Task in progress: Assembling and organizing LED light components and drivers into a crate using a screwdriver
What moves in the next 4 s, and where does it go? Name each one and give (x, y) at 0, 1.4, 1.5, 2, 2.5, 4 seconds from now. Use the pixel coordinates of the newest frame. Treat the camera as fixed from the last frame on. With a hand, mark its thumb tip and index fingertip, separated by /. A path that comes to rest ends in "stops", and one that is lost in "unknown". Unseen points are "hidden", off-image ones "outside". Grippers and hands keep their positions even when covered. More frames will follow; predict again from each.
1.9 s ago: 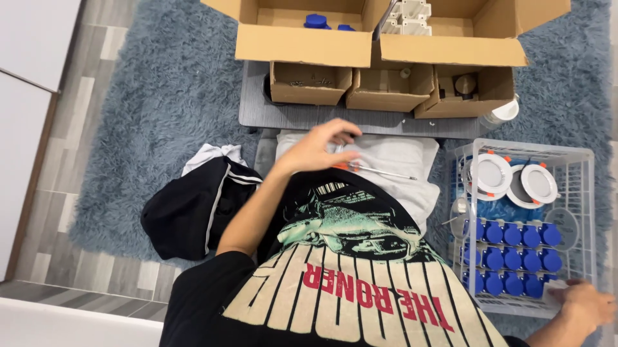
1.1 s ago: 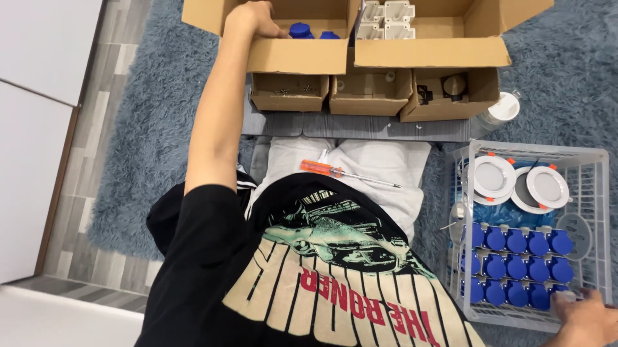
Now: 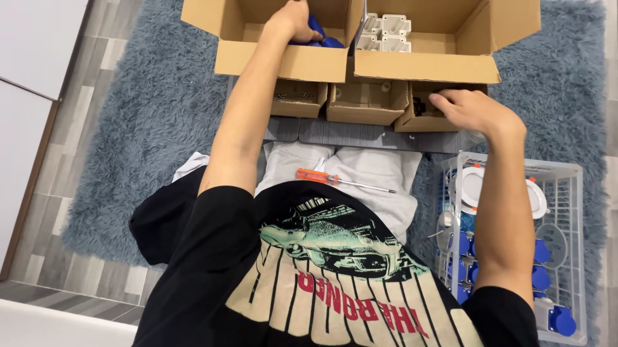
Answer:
blue socket front with flip lid: (314, 27) (319, 104) (323, 116) (336, 145) (331, 144) (342, 137)
black rubber gasket: hidden hidden hidden hidden (438, 104) (348, 149)
left hand: (318, 40)/(301, 12) (321, 132)/(322, 80) (324, 143)/(329, 94) (332, 166)/(346, 129) (331, 160)/(334, 132) (341, 151)/(339, 125)
right hand: (438, 99)/(441, 104) (449, 116)/(454, 107) (446, 117)/(451, 104) (437, 119)/(432, 103) (444, 108)/(436, 97) (354, 157)/(354, 147)

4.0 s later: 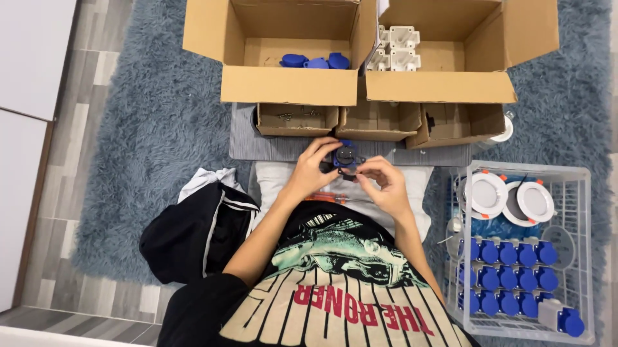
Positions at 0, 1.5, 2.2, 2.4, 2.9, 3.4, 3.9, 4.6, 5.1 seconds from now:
black rubber gasket: (351, 168) (349, 181) (350, 179) (349, 177) (346, 161) stops
left hand: (344, 168)/(342, 144) (340, 186)/(341, 185) (340, 182)/(340, 183) (339, 179)/(339, 181) (335, 165)/(338, 165) (338, 166)/(341, 167) (338, 167)/(340, 168) (343, 173)/(336, 161) (346, 170)/(335, 150)
right hand: (358, 175)/(358, 166) (359, 183)/(360, 177) (358, 182)/(359, 179) (357, 179)/(357, 178) (354, 165)/(354, 165) stops

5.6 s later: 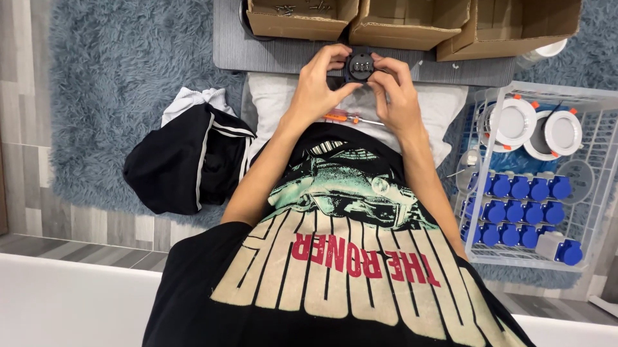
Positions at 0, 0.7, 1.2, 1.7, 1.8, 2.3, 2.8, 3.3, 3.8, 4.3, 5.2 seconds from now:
blue socket front with flip lid: (360, 67) (351, 73) (342, 75) (331, 77) (327, 79) (307, 56) (337, 104) (356, 113) (344, 100) (312, 87) (306, 85)
black rubber gasket: (360, 67) (353, 73) (344, 76) (333, 79) (329, 80) (310, 55) hidden hidden hidden hidden hidden
white plastic socket housing: hidden hidden hidden outside outside (475, 3) (361, 105) (371, 111) (356, 100) (326, 74) (323, 74)
left hand: (357, 86)/(348, 54) (347, 90)/(350, 51) (343, 93)/(341, 52) (333, 101)/(325, 60) (331, 100)/(321, 60) (315, 83)/(299, 29) (347, 131)/(330, 85) (360, 130)/(362, 106) (355, 126)/(351, 81) (336, 93)/(328, 54) (331, 88)/(324, 61)
right hand: (369, 82)/(370, 80) outside outside outside outside (468, 45)/(499, 23) (350, 126)/(367, 83) (353, 125)/(372, 82) (347, 115)/(359, 78) (362, 95)/(361, 45) (379, 22)/(363, 17)

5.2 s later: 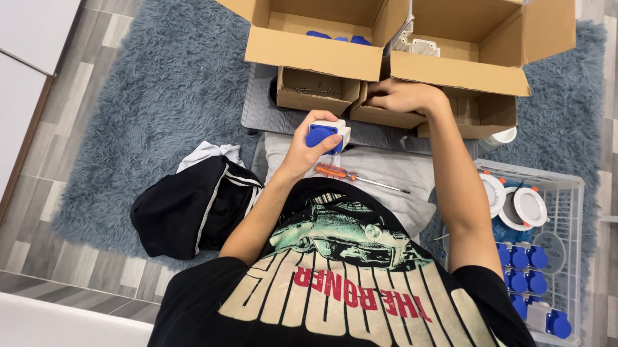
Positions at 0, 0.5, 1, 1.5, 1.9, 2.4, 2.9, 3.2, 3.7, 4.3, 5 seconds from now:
blue socket front with flip lid: (323, 138) (325, 138) (325, 138) (323, 138) (324, 138) (330, 146) (347, 164) (349, 165) (338, 162) (346, 166) (336, 138)
white plastic socket housing: (336, 131) (338, 131) (339, 131) (338, 131) (339, 131) (339, 135) (349, 146) (350, 147) (345, 146) (349, 148) (343, 132)
small white cable gland: hidden hidden (384, 95) (358, 134) (352, 139) (355, 143) hidden hidden hidden hidden (356, 138)
left hand: (341, 142)/(336, 122) (344, 140)/(339, 123) (344, 140)/(339, 123) (339, 138)/(336, 121) (342, 140)/(337, 122) (352, 154)/(343, 128) (366, 173)/(356, 141) (366, 172)/(360, 143) (360, 177)/(354, 143) (365, 174)/(359, 144) (358, 155)/(344, 120)
right hand: (377, 101)/(364, 97) (365, 112)/(366, 100) (381, 108)/(380, 94) (365, 138)/(357, 128) (354, 144)/(353, 136) (355, 149)/(358, 141) (362, 144)/(363, 150) (368, 136)/(357, 148) (367, 157)/(355, 144) (372, 141)/(354, 157) (351, 191)/(351, 186)

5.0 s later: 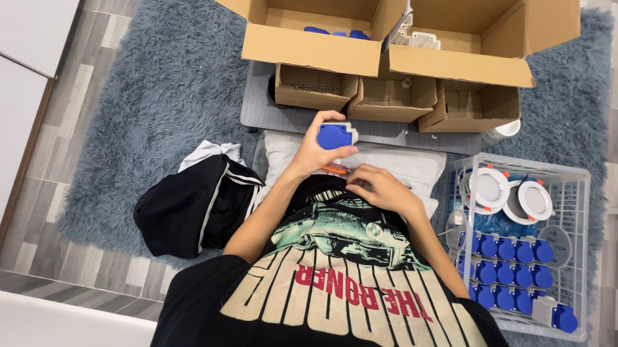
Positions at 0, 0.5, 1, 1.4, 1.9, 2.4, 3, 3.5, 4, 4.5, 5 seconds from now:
blue socket front with flip lid: (334, 137) (339, 135) (341, 130) (339, 128) (341, 129) (343, 128) (347, 126) stops
orange-handled screwdriver: (344, 172) (344, 170) (346, 172) (395, 150) (377, 86) (359, 85) (364, 90) (410, 82) (410, 107) (414, 106) (423, 105)
small metal screw: hidden hidden hidden hidden hidden hidden hidden (327, 87) (319, 117) (322, 116) (332, 124)
left hand: (357, 154)/(343, 119) (349, 150)/(341, 119) (353, 145)/(340, 117) (352, 145)/(337, 116) (354, 145)/(337, 118) (354, 145)/(336, 115) (351, 145)/(339, 114) (326, 123)/(315, 106) (322, 122)/(323, 108) (319, 124)/(317, 115) (334, 131)/(332, 123)
right hand: (351, 189)/(350, 185) (341, 176)/(341, 165) (347, 180)/(343, 168) (392, 159)/(400, 140) (386, 86)/(409, 70) (363, 87)/(380, 68) (368, 87)/(386, 60) (438, 72)/(468, 57) (449, 102)/(476, 81) (450, 99)/(479, 82) (452, 94)/(497, 59)

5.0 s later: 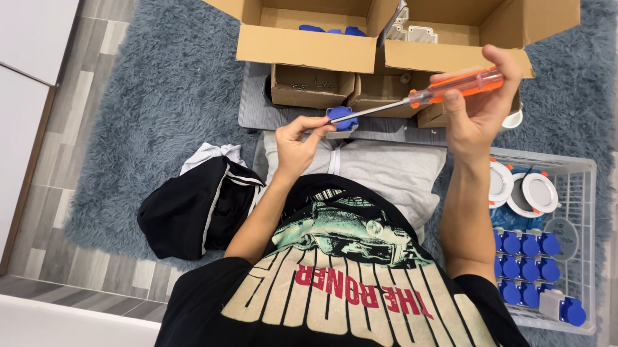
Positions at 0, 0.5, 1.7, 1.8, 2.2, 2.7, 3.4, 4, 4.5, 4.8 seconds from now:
orange-handled screwdriver: (417, 99) (416, 86) (385, 70) (380, 71) (376, 66) (374, 75) (371, 79) stops
small metal screw: (327, 122) (358, 127) (358, 116) (358, 115) (356, 119) stops
left hand: (330, 129)/(327, 121) (356, 144)/(348, 112) (356, 143)/(348, 115) (355, 142)/(349, 115) (357, 144)/(350, 115) stops
right hand: (446, 88)/(490, 51) (428, 71)/(465, 27) (389, 52)/(398, 38) (390, 63)/(387, 41) (356, 56)/(384, 17) (380, 70)/(373, 35) (381, 80)/(364, 28) (370, 78)/(362, 25) (355, 63)/(366, 33) (388, 76)/(368, 25)

